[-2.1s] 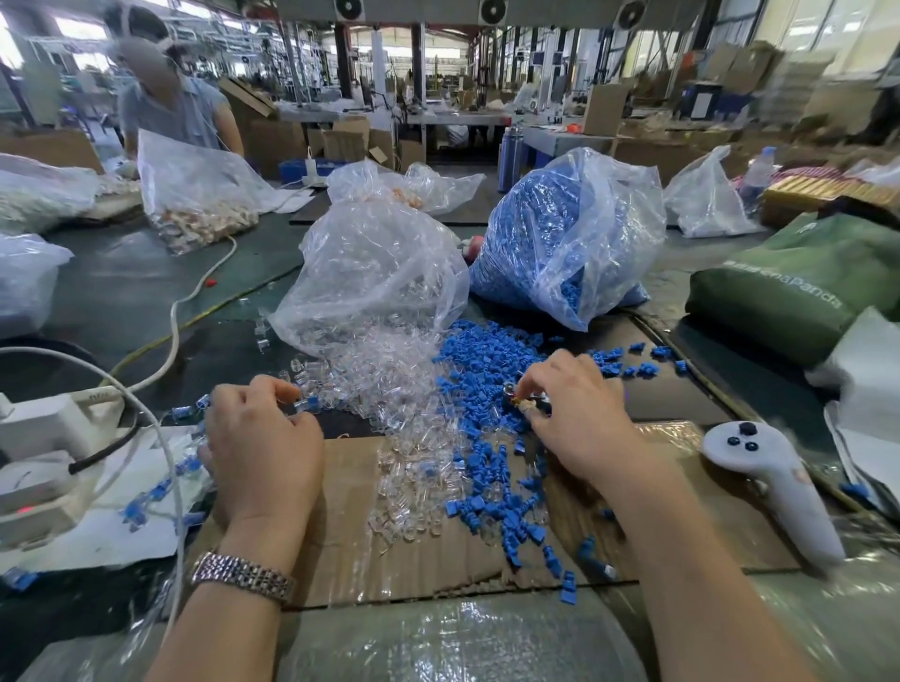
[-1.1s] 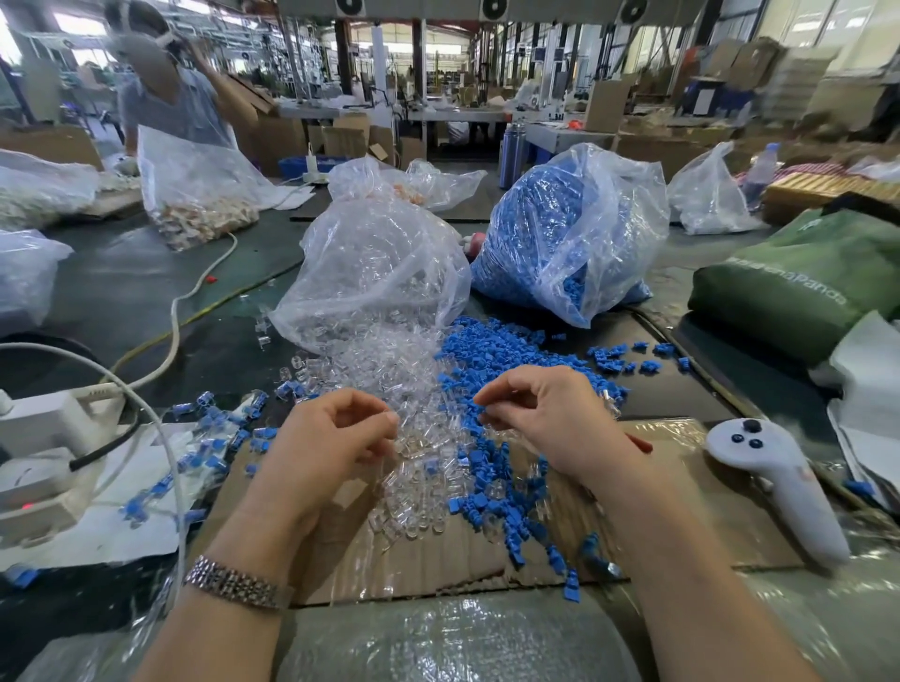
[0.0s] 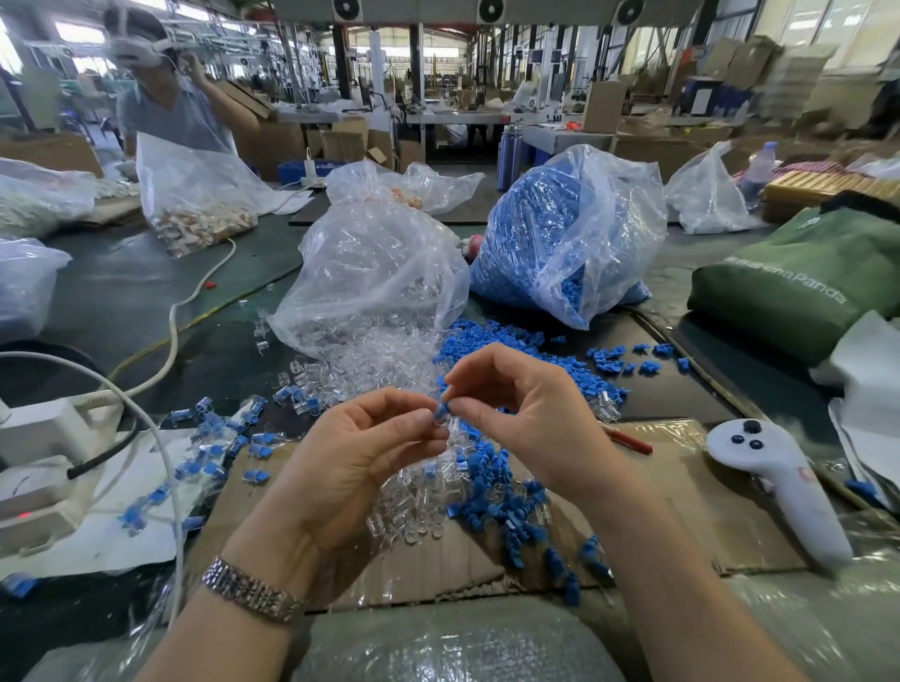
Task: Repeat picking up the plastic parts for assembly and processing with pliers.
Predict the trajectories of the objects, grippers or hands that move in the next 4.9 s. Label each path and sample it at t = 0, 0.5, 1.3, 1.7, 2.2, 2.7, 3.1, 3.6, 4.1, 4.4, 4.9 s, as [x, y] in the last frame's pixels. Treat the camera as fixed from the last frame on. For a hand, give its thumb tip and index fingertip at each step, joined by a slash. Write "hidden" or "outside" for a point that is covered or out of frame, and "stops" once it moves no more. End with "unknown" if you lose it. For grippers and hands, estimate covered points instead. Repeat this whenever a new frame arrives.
red-handled pliers: [613, 436] [613, 436] [545, 410] [549, 383] [447, 435] [448, 441] [444, 436] [473, 406] [549, 406] [542, 407] [538, 403]
small blue plastic part: [442, 409] [437, 414] [434, 403] [402, 380] [390, 373] [396, 384] [393, 381] [334, 377] hidden hidden hidden
small clear plastic part: [435, 415] [431, 418] [427, 407] [401, 390] [391, 382] hidden hidden hidden hidden hidden hidden
left hand: [426, 423]/[435, 412] [433, 431]/[442, 414] [424, 421]/[433, 396] [398, 402]/[402, 383] [390, 399]/[391, 378] [393, 399]/[399, 378] [389, 399]/[396, 378] [340, 387]/[337, 375] [392, 441]/[393, 425] [393, 432]/[393, 422] [379, 428]/[386, 410]
right hand: [450, 408]/[449, 384] [444, 411]/[442, 409] [529, 422]/[569, 418] [529, 378]/[542, 406] [425, 433]/[440, 454] [416, 429]/[443, 466] [410, 430]/[434, 467] [439, 378]/[454, 427] [519, 416]/[563, 402] [512, 418]/[543, 389] [520, 432]/[526, 430]

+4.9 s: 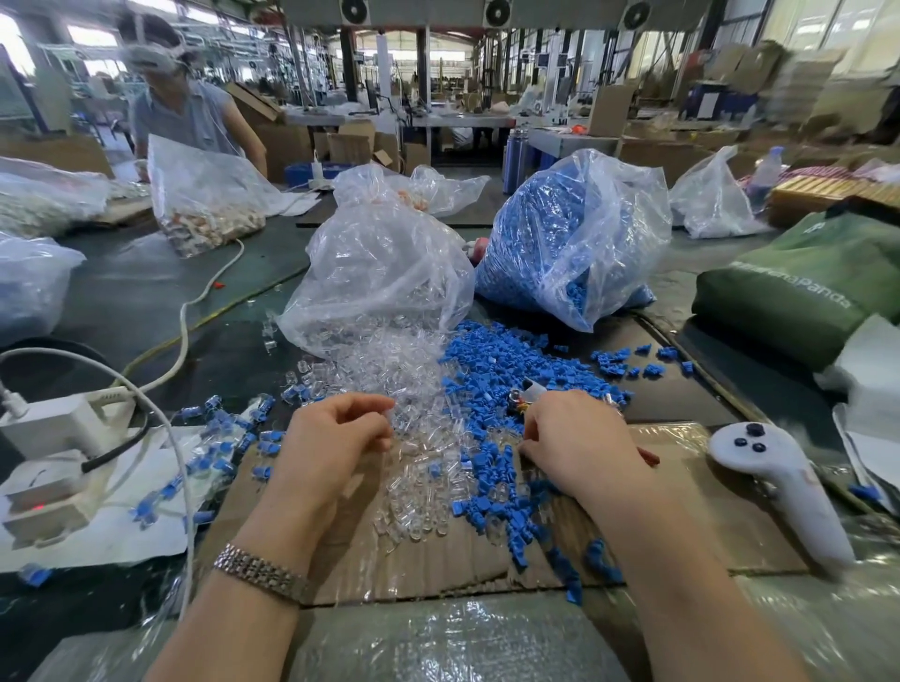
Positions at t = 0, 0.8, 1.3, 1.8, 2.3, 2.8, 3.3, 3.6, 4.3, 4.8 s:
red-handled pliers: [541, 404] [541, 404] [548, 410] [547, 397] [458, 437] [460, 437] [504, 400] [541, 394] [543, 413] [623, 445]
small blue plastic part: hidden [443, 409] [436, 405] [414, 387] [402, 374] [410, 384] [328, 377] hidden hidden hidden
small clear plastic part: [390, 413] [432, 409] [424, 407] [413, 395] [404, 384] hidden hidden hidden hidden hidden
left hand: [385, 427]/[392, 409] [435, 432]/[445, 408] [431, 425]/[435, 403] [409, 411]/[413, 393] [399, 399]/[398, 375] [408, 398]/[408, 378] [329, 388]/[327, 374] [366, 409]/[378, 399] [412, 448]/[412, 440] [414, 449]/[416, 440]
right hand: [524, 432]/[530, 430] [449, 408]/[450, 410] [527, 413]/[563, 393] [541, 409]/[558, 431] [440, 442]/[456, 485] [433, 429]/[449, 471] [476, 380]/[481, 418] [519, 393]/[554, 417] [513, 424]/[556, 400] [487, 439]/[504, 445]

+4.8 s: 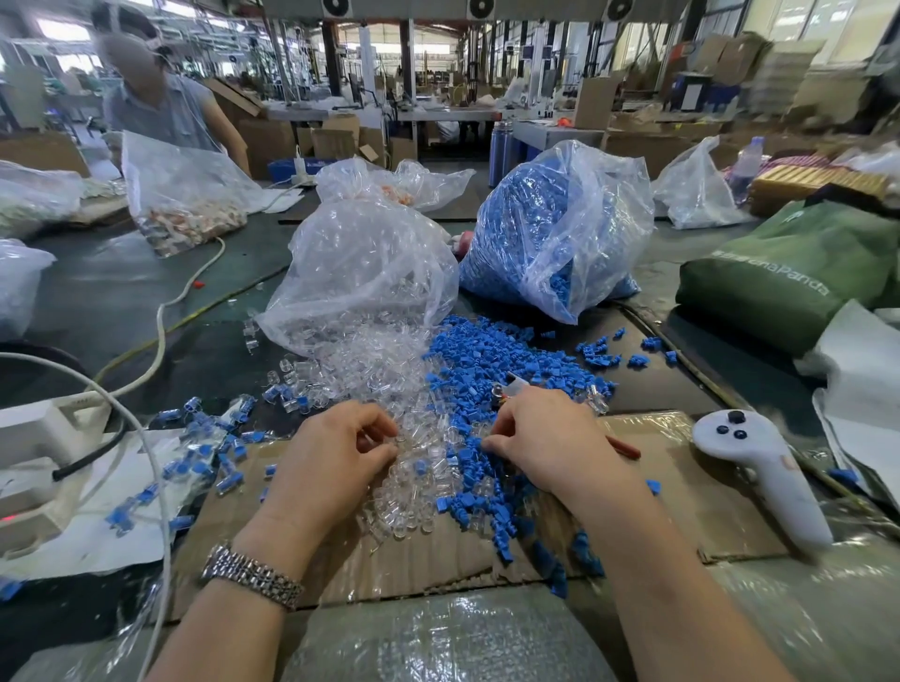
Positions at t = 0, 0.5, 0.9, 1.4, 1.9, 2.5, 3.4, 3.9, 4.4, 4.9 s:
red-handled pliers: [541, 411] [541, 411] [541, 411] [541, 411] [541, 411] [541, 411] [540, 376] [444, 433] [445, 433] [523, 379]
small blue plastic part: hidden hidden [427, 403] [428, 416] [424, 417] [425, 425] [399, 383] [394, 378] [395, 385] [269, 396]
small clear plastic part: hidden [388, 405] [412, 408] [421, 413] [420, 420] [420, 428] [396, 392] [393, 388] hidden hidden
left hand: [399, 446]/[400, 437] [383, 420]/[387, 407] [402, 414]/[415, 404] [422, 438]/[431, 419] [421, 437]/[431, 419] [418, 445]/[433, 427] [391, 406]/[402, 387] [388, 400]/[398, 376] [395, 401]/[403, 380] [277, 405]/[277, 370]
right hand: [472, 434]/[490, 440] [484, 415]/[492, 417] [440, 407]/[429, 393] [439, 413]/[427, 408] [431, 418]/[429, 414] [435, 420]/[430, 422] [521, 384]/[538, 411] [427, 444]/[439, 470] [414, 430]/[437, 469] [487, 379]/[525, 409]

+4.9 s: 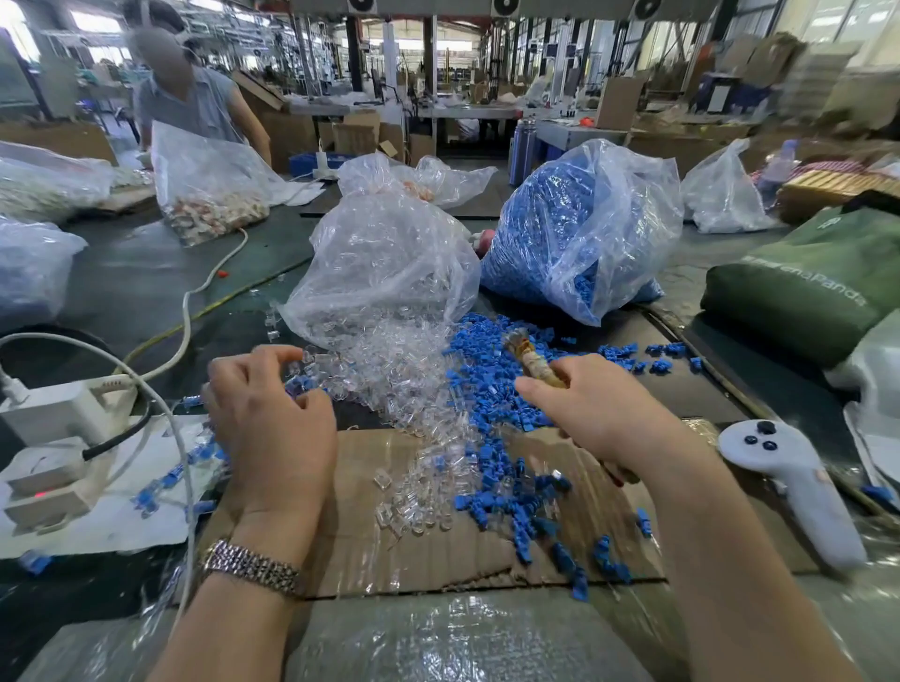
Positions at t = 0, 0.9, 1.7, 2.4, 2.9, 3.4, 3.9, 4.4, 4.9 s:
red-handled pliers: [548, 380] [550, 407] [594, 428] [650, 454] [598, 424] [556, 399] [473, 432] [479, 432] [510, 397]
small blue plastic part: hidden hidden hidden [456, 400] [456, 409] [437, 385] [418, 370] [427, 380] [355, 369]
small clear plastic part: hidden hidden [431, 407] [447, 409] [446, 411] [435, 395] [419, 380] hidden hidden
left hand: [301, 396]/[302, 361] [411, 464]/[406, 463] [423, 420]/[440, 402] [444, 419]/[458, 402] [448, 425]/[457, 406] [425, 406]/[436, 389] [413, 395]/[417, 372] [427, 399]/[429, 380] [365, 381]/[359, 370]
right hand: [511, 379]/[548, 410] [521, 424]/[559, 391] [511, 433]/[508, 432] [467, 401]/[465, 403] [472, 394]/[479, 379] [552, 414]/[574, 433] [455, 445]/[467, 476] [446, 430]/[465, 473] [476, 393]/[497, 430]

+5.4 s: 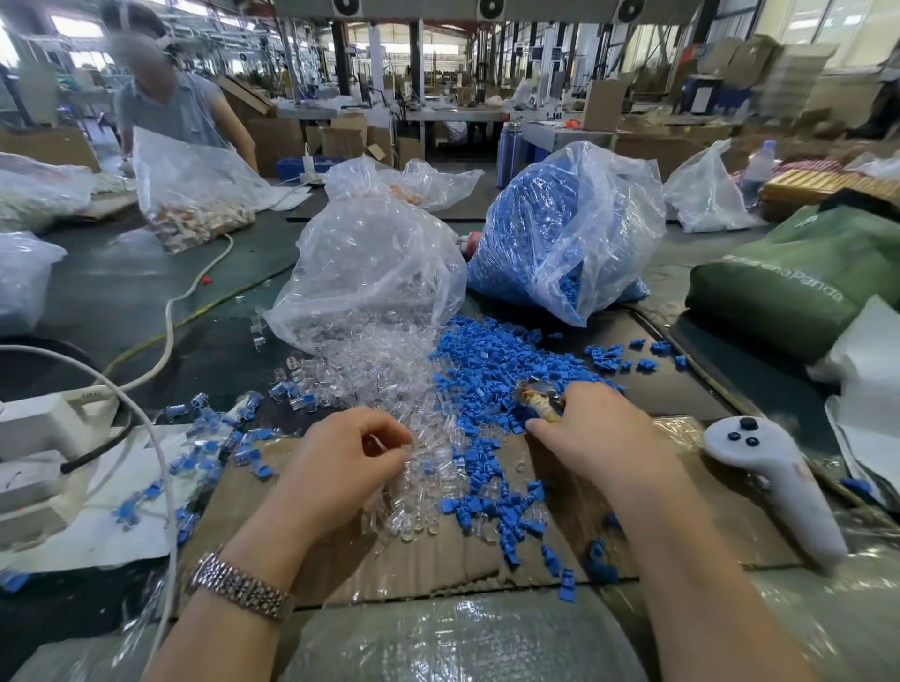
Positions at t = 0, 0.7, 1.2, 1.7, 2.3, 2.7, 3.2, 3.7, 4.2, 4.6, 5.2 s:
red-handled pliers: [546, 408] [618, 447] [618, 447] [618, 447] [618, 447] [618, 447] [537, 421] [465, 431] [451, 438] [446, 433] [560, 402]
small blue plastic part: hidden hidden hidden [436, 416] [435, 422] [437, 417] [418, 392] [397, 373] [408, 385] [406, 383] hidden
small clear plastic part: hidden [411, 430] [426, 417] [429, 420] [429, 425] [432, 422] [417, 402] [401, 382] hidden hidden hidden
left hand: [408, 453]/[414, 447] [409, 442]/[400, 430] [422, 431]/[418, 418] [430, 439]/[425, 418] [428, 442]/[435, 420] [434, 440]/[438, 417] [417, 414]/[415, 393] [395, 399]/[393, 374] [406, 409]/[407, 384] [405, 399]/[407, 377] [354, 416]/[359, 403]
right hand: [527, 415]/[567, 425] [489, 435]/[485, 432] [493, 419]/[493, 418] [446, 418]/[439, 415] [443, 422]/[441, 419] [444, 423]/[441, 411] [527, 436]/[568, 438] [455, 443]/[459, 465] [437, 446]/[449, 471] [419, 428]/[444, 473] [548, 408]/[579, 429]

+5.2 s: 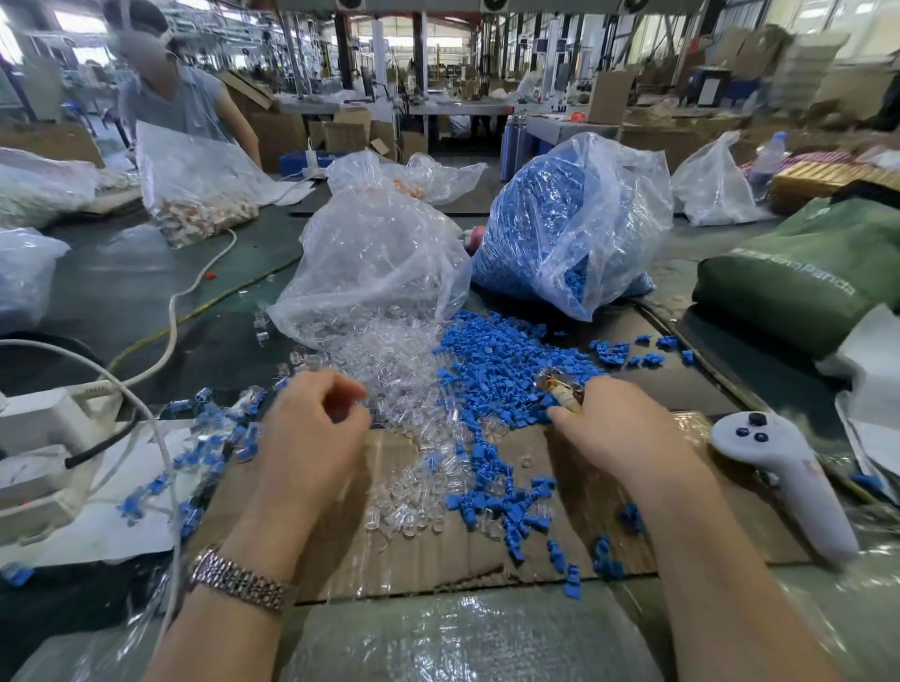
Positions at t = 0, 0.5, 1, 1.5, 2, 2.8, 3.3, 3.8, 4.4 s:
red-handled pliers: [567, 398] [543, 405] [649, 454] stops
blue and clear assembled piece: [433, 460] [433, 460] [433, 458] [424, 420] hidden hidden hidden hidden hidden
small blue plastic part: hidden hidden hidden hidden hidden hidden [468, 384] [446, 398] [443, 407]
small clear plastic part: hidden hidden hidden hidden hidden [414, 411] [430, 399] [443, 407] [439, 411]
left hand: [358, 411]/[363, 399] [441, 457]/[438, 452] [430, 467]/[432, 459] [412, 423]/[417, 421] [365, 418]/[371, 413] [411, 428]/[420, 404] [419, 410]/[422, 398] [436, 420]/[437, 402] [442, 424]/[447, 403]
right hand: [553, 404]/[585, 425] [514, 414]/[536, 391] [493, 448]/[491, 444] [486, 413]/[476, 406] [484, 392]/[490, 390] [479, 398]/[483, 398] [472, 385]/[471, 385] [453, 397]/[452, 397] [449, 403]/[450, 405]

